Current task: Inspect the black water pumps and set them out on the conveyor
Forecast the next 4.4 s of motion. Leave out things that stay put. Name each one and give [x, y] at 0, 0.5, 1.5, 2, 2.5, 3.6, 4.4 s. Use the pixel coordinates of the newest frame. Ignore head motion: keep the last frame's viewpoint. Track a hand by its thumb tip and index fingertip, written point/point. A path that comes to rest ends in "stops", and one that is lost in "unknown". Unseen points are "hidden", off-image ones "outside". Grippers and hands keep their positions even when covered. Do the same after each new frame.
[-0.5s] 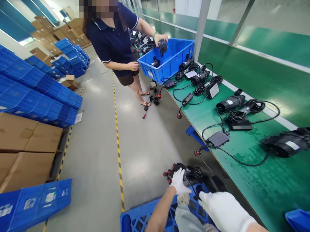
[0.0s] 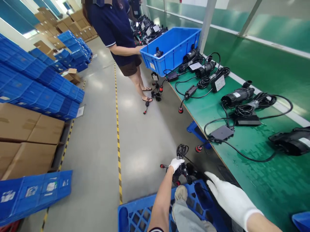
black water pump with white label: [295, 142] [295, 142] [295, 142] [295, 142] [295, 142] [286, 118] outside
coiled black pump cable with adapter and red connector: [182, 157] [186, 175] [191, 174] [194, 201] [252, 205] outside outside
right hand: [214, 185]/[208, 179] [196, 187]/[188, 181] [197, 181]/[198, 181] unknown

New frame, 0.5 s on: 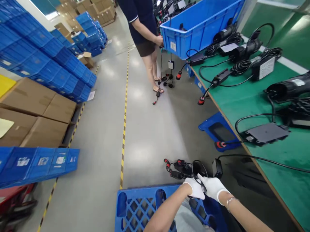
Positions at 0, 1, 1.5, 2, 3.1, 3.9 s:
coiled black pump cable with adapter and red connector: [199, 175] [205, 175] [202, 205] outside outside outside
right hand: [209, 191]/[198, 181] [210, 184]/[210, 184] unknown

